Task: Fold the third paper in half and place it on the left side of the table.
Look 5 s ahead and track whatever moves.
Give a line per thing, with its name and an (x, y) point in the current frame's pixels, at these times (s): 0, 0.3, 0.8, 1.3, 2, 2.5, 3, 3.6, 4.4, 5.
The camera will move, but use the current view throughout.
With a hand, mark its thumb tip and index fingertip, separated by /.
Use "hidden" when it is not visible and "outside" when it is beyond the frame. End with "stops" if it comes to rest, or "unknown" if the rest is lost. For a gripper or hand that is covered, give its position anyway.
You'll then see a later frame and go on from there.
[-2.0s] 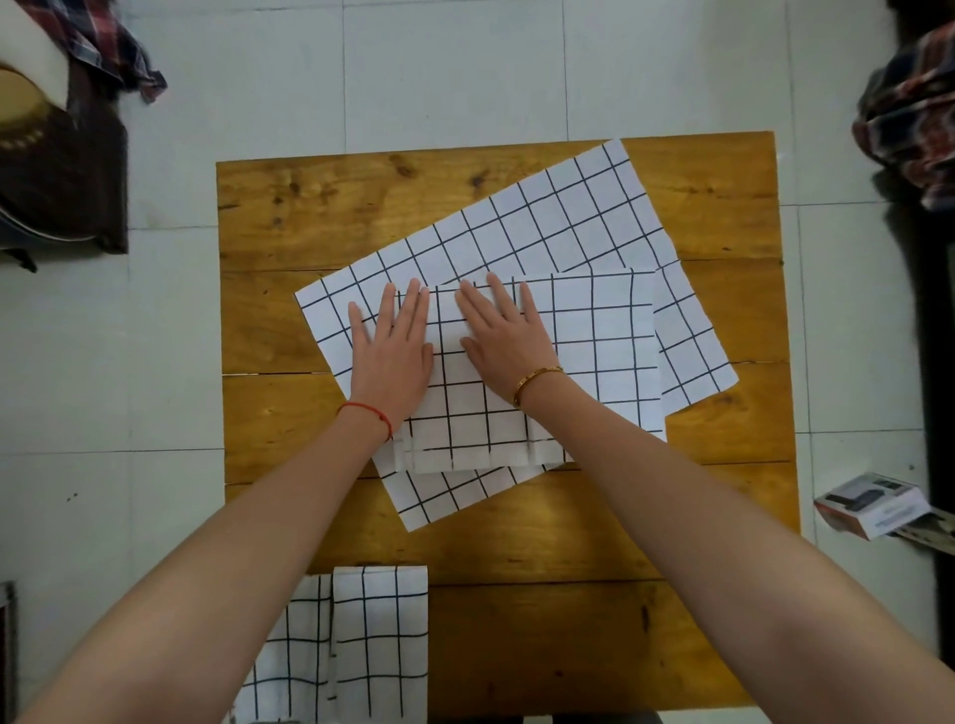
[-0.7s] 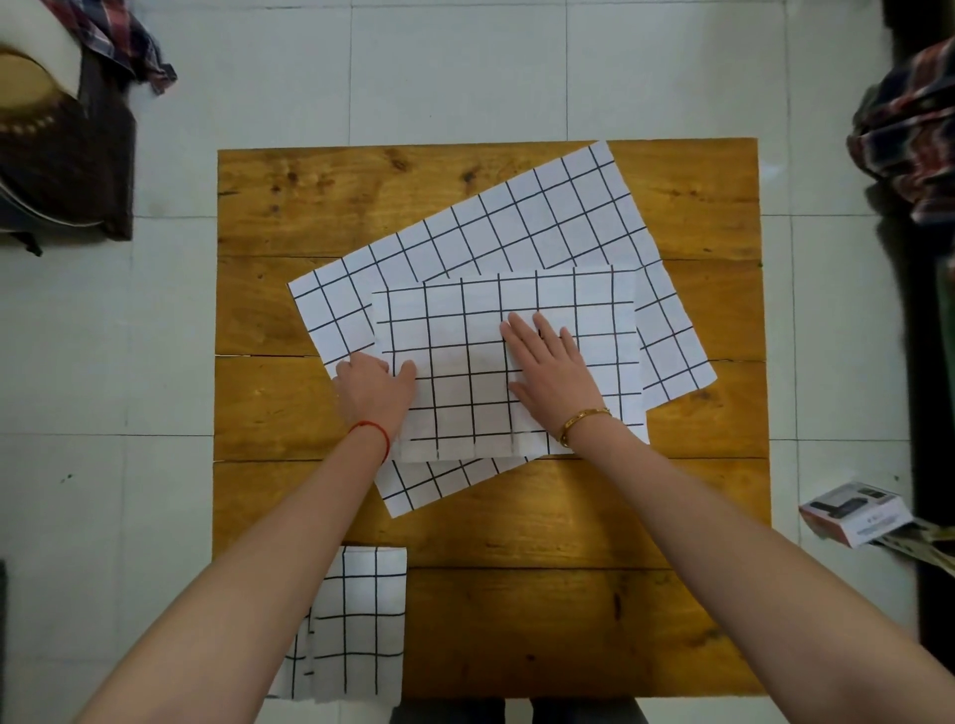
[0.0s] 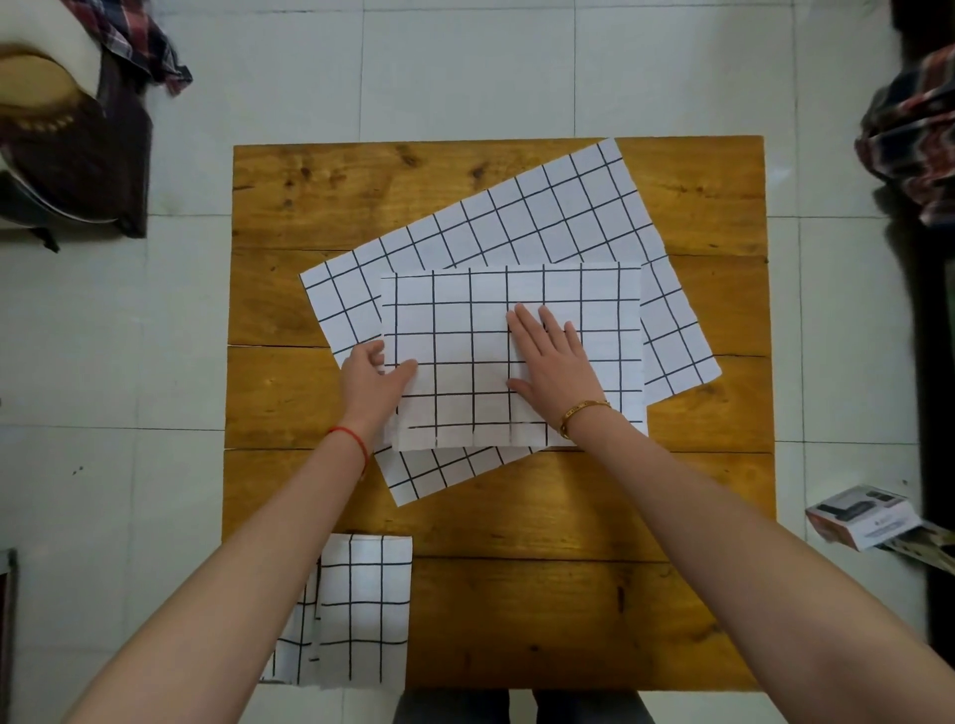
white grid-patterned sheet: (513, 357) (513, 357) (512, 354) (507, 356) (567, 362) (568, 359) (569, 356) stops
left hand: (414, 357)/(380, 338) (420, 351)/(379, 344) (416, 347)/(398, 362) (430, 335)/(406, 351) (557, 342)/(550, 332) (554, 361)/(562, 331) (503, 364)/(508, 307) (519, 343)/(512, 272) stops
right hand: (507, 377)/(516, 311) (507, 378)/(515, 312) (507, 379)/(513, 313) (502, 382)/(510, 314) (567, 342)/(566, 316) (624, 340)/(627, 345) (632, 317)/(638, 327) (539, 324)/(539, 274) (605, 309)/(615, 267) (564, 325)/(551, 282)

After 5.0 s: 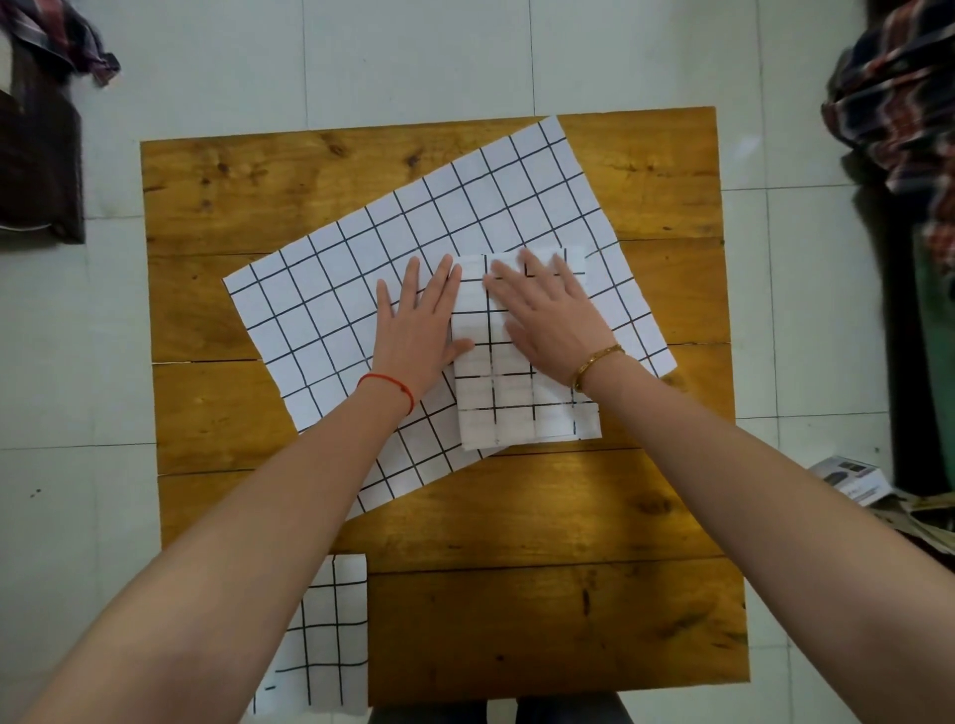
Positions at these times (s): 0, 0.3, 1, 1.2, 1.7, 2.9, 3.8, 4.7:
white grid-patterned sheet: (524, 348) (524, 348) (524, 348) (524, 348) (522, 345) (518, 388) (532, 392) (532, 392)
left hand: (470, 340)/(452, 265) (464, 353)/(450, 283) (447, 496)/(460, 434) (447, 478)/(460, 431) (458, 397)/(457, 359) (431, 426)/(430, 381) (474, 439)/(466, 377) (459, 417)/(461, 363)
right hand: (512, 321)/(496, 275) (498, 330)/(483, 285) (495, 330)/(482, 285) (499, 331)/(483, 281) (549, 277)/(542, 243) (564, 426)/(541, 409) (542, 404)/(550, 358) (500, 410)/(495, 358)

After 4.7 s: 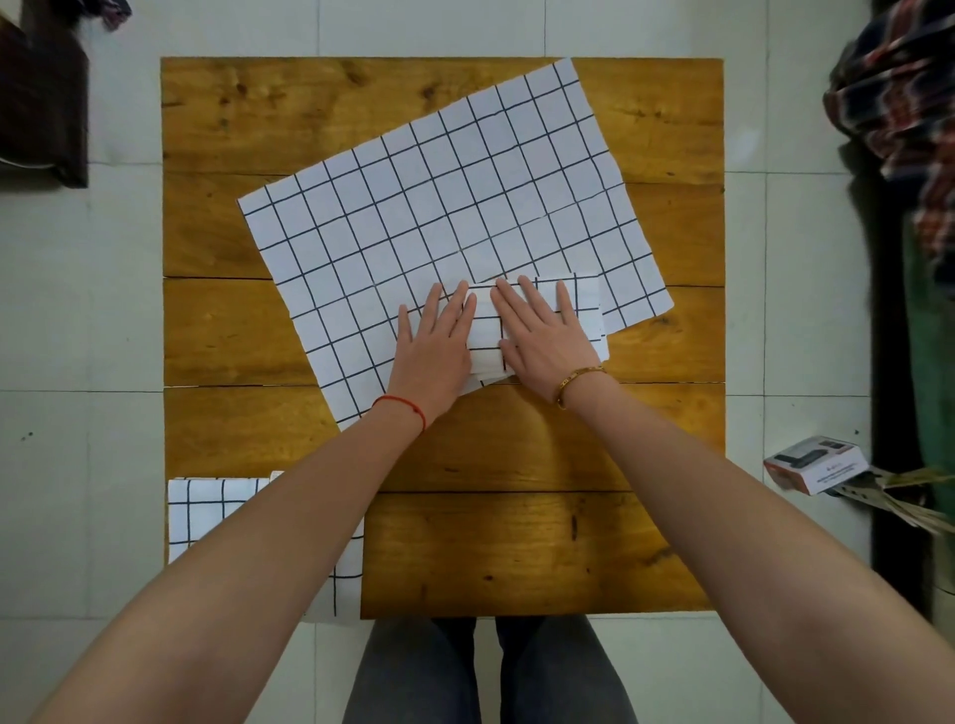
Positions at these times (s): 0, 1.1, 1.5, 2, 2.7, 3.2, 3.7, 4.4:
left hand: (463, 343)/(468, 292) (468, 362)/(468, 298) (467, 368)/(470, 303) (477, 359)/(471, 312) (476, 364)/(482, 314) (472, 407)/(475, 351) (472, 397)/(477, 351) (473, 353)/(462, 353)
right hand: (503, 338)/(500, 288) (519, 346)/(521, 282) (543, 337)/(515, 280) (507, 334)/(506, 284) (542, 354)/(552, 301) (523, 417)/(525, 366) (581, 392)/(586, 369) (561, 286)/(559, 276)

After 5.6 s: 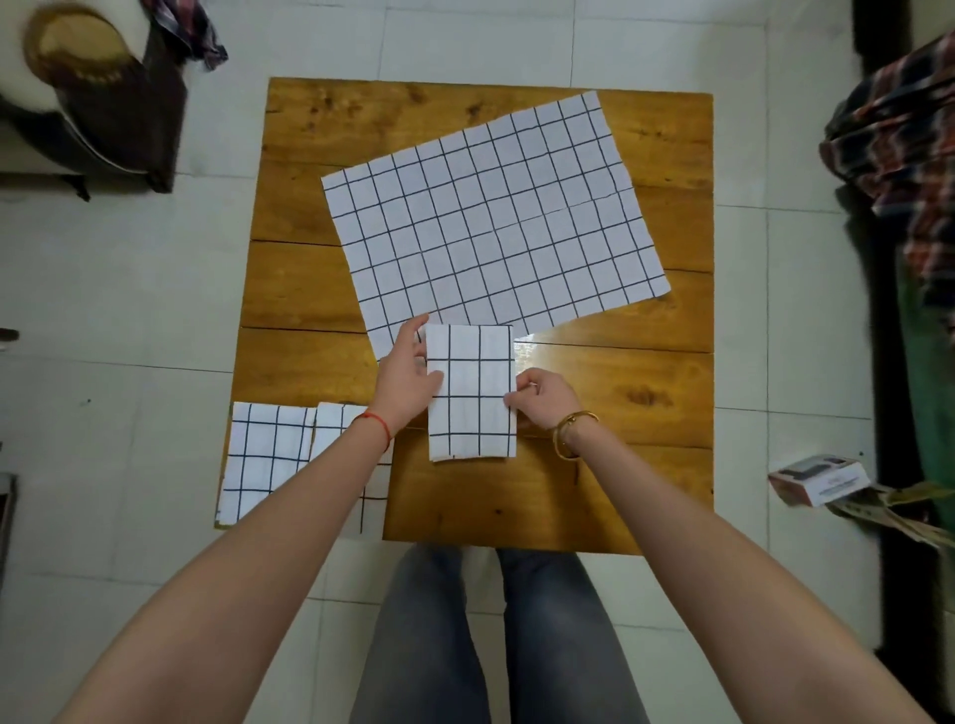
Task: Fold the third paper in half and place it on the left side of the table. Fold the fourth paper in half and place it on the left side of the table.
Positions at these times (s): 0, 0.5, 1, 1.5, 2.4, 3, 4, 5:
white grid-patterned sheet: (472, 391) (434, 465) (430, 477) stops
left hand: (438, 371)/(427, 316) (401, 438)/(410, 397) (395, 437)/(404, 412) (391, 433)/(399, 407) (564, 509)/(569, 454) (821, 575)/(803, 503) (771, 298)/(723, 252) (669, 228)/(641, 232)
right hand: (511, 401)/(515, 397) (472, 476)/(474, 477) (467, 486)/(470, 486) (480, 466)/(495, 454) (820, 550)/(836, 491) outside (907, 94)/(850, 61) (642, 88)/(609, 92)

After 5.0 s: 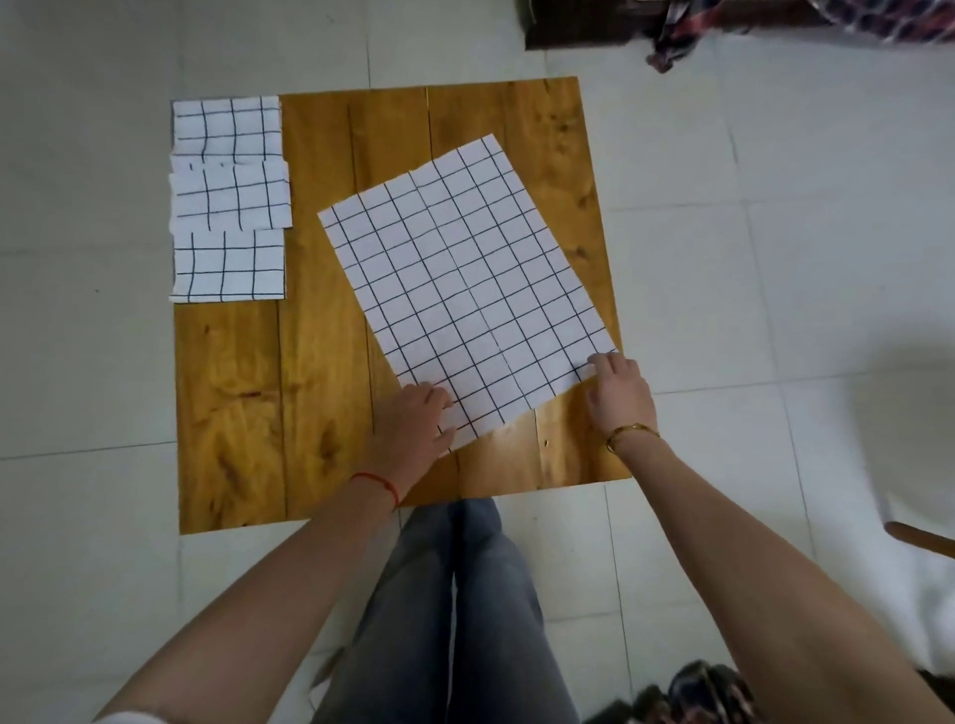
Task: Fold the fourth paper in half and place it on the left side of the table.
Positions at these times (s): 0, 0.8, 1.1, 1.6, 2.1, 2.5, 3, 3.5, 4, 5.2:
white grid-patterned sheet: (470, 288) (458, 284) (461, 274) (467, 249) (419, 184) (393, 227) (417, 285) (451, 305) (437, 297) (432, 343)
left hand: (457, 427)/(451, 403) (446, 429)/(448, 425) (411, 374)/(418, 366) (363, 254)/(334, 230) (117, 94)/(157, 131) (23, 168)/(85, 206) (95, 112)/(139, 150) (281, 117)/(294, 127) (315, 165)/(319, 168) (320, 382)/(326, 376)
right hand: (599, 388)/(594, 362) (584, 357)/(577, 350) (588, 329)/(585, 313) (625, 197)/(621, 193) (628, 82)/(643, 81) (601, 169)/(604, 170) (608, 77)/(604, 98) (574, 118)/(569, 125) (549, 164)/(546, 172) (542, 366)/(536, 356)

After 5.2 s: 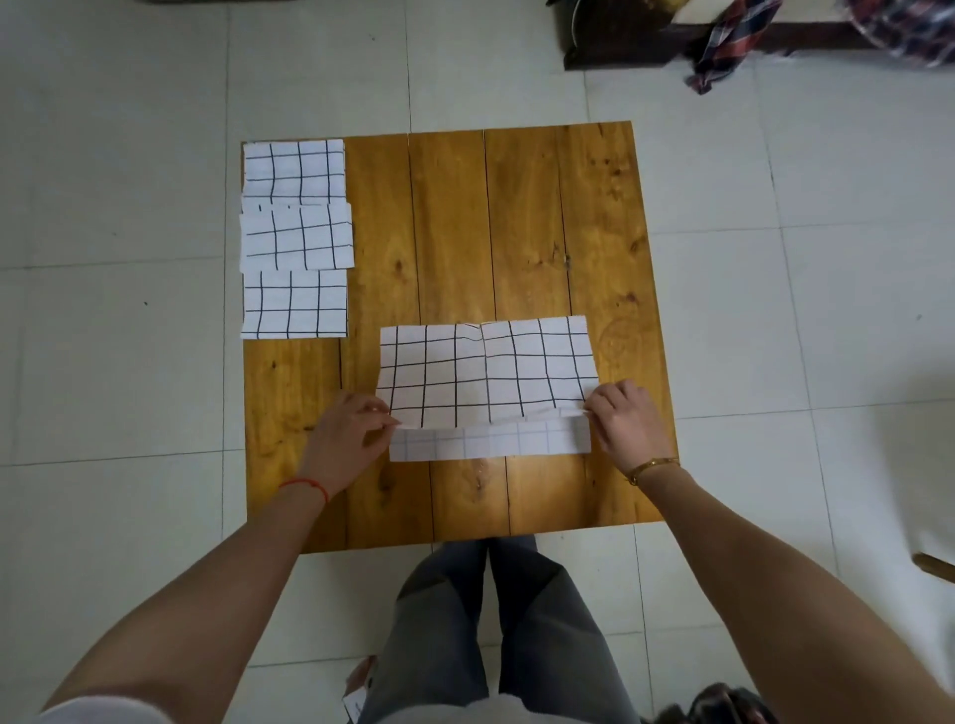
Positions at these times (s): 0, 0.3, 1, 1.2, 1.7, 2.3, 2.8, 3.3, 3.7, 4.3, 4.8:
white grid-patterned sheet: (488, 385) (489, 404) (487, 405) (487, 405) (487, 405) (487, 405) (487, 405) (487, 405) (485, 404) (504, 403) (534, 400)
left hand: (389, 428)/(393, 421) (408, 460)/(415, 455) (441, 377)/(435, 342) (434, 380)/(428, 342) (434, 382)/(419, 341) (420, 384)/(407, 343) (415, 386)/(398, 348) (404, 404)/(376, 413) (404, 399)/(380, 400) (476, 394)/(467, 359) (569, 407)/(541, 358)
right hand: (599, 417)/(594, 407) (580, 456)/(579, 441) (481, 374)/(486, 339) (499, 372)/(509, 336) (473, 373)/(478, 335) (489, 372)/(494, 338) (545, 364)/(566, 330) (483, 414)/(484, 367) (486, 407)/(485, 365) (486, 403)/(491, 363) (578, 365)/(572, 393)

